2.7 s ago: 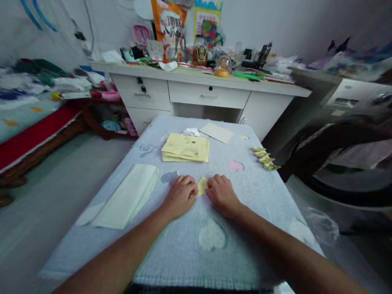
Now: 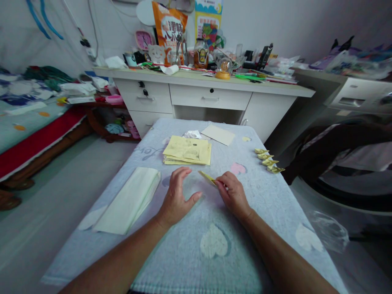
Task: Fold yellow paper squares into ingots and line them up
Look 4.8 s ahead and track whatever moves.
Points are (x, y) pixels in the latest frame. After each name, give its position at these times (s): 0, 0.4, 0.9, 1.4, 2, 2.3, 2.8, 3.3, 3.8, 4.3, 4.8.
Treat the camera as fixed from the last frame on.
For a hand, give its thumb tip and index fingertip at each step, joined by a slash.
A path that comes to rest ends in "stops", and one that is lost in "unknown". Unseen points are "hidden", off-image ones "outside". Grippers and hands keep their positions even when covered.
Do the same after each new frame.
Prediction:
folded yellow paper square: (209, 179) (206, 184) (210, 193) (202, 199) (207, 197) (206, 204) (206, 203) (201, 202) (203, 195) (203, 186) (200, 186)
left hand: (198, 191)/(192, 172) (209, 203)/(203, 180) (205, 205)/(203, 176) (198, 197)/(203, 180) (208, 207)/(207, 180) (201, 185)/(202, 194) (202, 186)/(201, 196) (200, 184)/(197, 191) (203, 190)/(200, 181) (200, 187)/(199, 179) (198, 190)/(200, 188)
right hand: (216, 182)/(214, 184) (208, 190)/(211, 190) (206, 196)/(207, 191) (204, 202)/(205, 193) (206, 196)/(206, 191) (201, 199)/(200, 196) (207, 197)/(205, 195) (204, 194)/(207, 199) (206, 190)/(210, 193) (210, 185)/(212, 178) (208, 193)/(201, 184)

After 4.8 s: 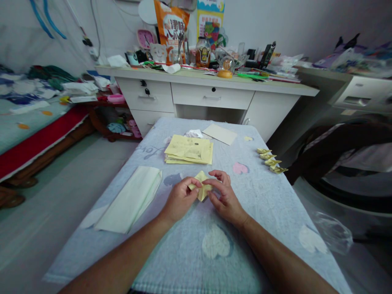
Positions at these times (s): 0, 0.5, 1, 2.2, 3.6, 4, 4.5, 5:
left hand: (200, 190)/(201, 187) (200, 189)/(203, 186) (202, 193)/(202, 181) (202, 191)/(201, 184) (206, 202)/(209, 193) (204, 195)/(206, 195) (204, 193)/(202, 187) (200, 192)/(203, 183)
right hand: (210, 192)/(203, 184) (209, 195)/(204, 195) (209, 196)/(204, 196) (210, 194)/(204, 195) (211, 189)/(208, 190) (212, 188)/(209, 185) (209, 193)/(205, 188) (211, 189)/(209, 191)

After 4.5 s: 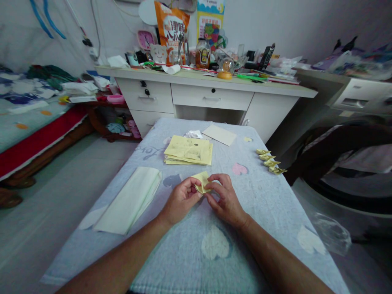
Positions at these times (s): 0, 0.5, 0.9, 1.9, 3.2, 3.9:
folded yellow paper square: (202, 183) (204, 191) (203, 201) (202, 202) (199, 204) (199, 193)
left hand: (204, 194)/(202, 188) (200, 193)/(203, 184) (204, 196)/(203, 196) (204, 192)/(202, 199) (203, 191)/(203, 196) (201, 188)/(198, 190)
right hand: (208, 194)/(205, 189) (210, 190)/(209, 192) (209, 192)/(207, 192) (208, 196)/(210, 199) (204, 196)/(207, 203) (209, 191)/(211, 199)

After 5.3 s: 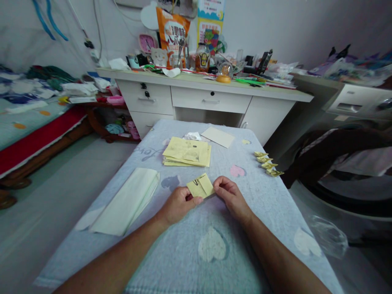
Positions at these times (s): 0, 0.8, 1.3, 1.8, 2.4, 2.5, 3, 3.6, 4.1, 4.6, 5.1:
folded yellow paper square: (200, 187) (204, 196) (204, 196) (203, 191) (199, 196) stops
left hand: (202, 199)/(203, 199) (199, 193)/(198, 198) (200, 194)/(199, 195) (201, 196)/(200, 189) (193, 200)/(199, 196) (193, 198)/(198, 196) (198, 209)/(200, 201) (198, 197)/(199, 199) (192, 195)/(192, 196) stops
right hand: (214, 187)/(216, 190) (209, 189)/(207, 195) (206, 193)/(208, 197) (212, 195)/(209, 195) (203, 205)/(202, 200) (205, 203)/(203, 200) (205, 208)/(202, 201) (204, 200)/(205, 199) (206, 195)/(207, 196) (207, 192)/(209, 196) (207, 192)/(210, 196)

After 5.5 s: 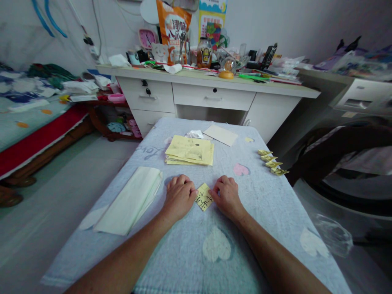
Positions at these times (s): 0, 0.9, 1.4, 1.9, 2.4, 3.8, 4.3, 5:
left hand: (196, 191)/(193, 194) (195, 191)/(199, 186) (200, 192)/(205, 190) (200, 193)/(205, 189) (200, 192)/(204, 189) (192, 191)/(193, 194) (189, 192)/(190, 195) (196, 195)/(194, 191)
right hand: (211, 190)/(214, 195) (210, 190)/(214, 195) (207, 191)/(213, 188) (216, 192)/(218, 181) (213, 194)/(203, 191) (209, 198)/(199, 193) stops

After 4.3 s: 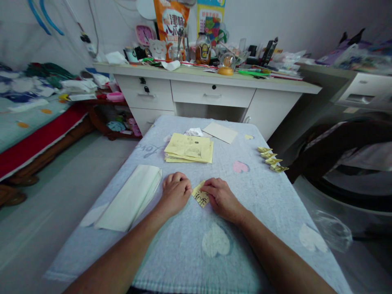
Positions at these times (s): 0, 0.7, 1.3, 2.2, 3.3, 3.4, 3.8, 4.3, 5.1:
folded yellow paper square: (201, 194) (201, 194) (200, 195) (202, 194) (206, 182) (207, 183) (205, 189) (202, 188) (202, 187)
left hand: (189, 190)/(189, 192) (195, 192)/(193, 188) (193, 190)/(193, 189) (194, 190)/(193, 189) (204, 187)/(201, 184) (204, 188)/(202, 186) (199, 192)/(202, 193) (197, 196)/(196, 198) (195, 189)/(192, 192)
right hand: (209, 195)/(198, 190) (204, 190)/(200, 190) (203, 192)/(201, 189) (209, 189)/(210, 175) (207, 189)/(210, 184) (208, 188)/(211, 189) (215, 192)/(207, 191) (212, 194)/(209, 194) (210, 186)/(212, 190)

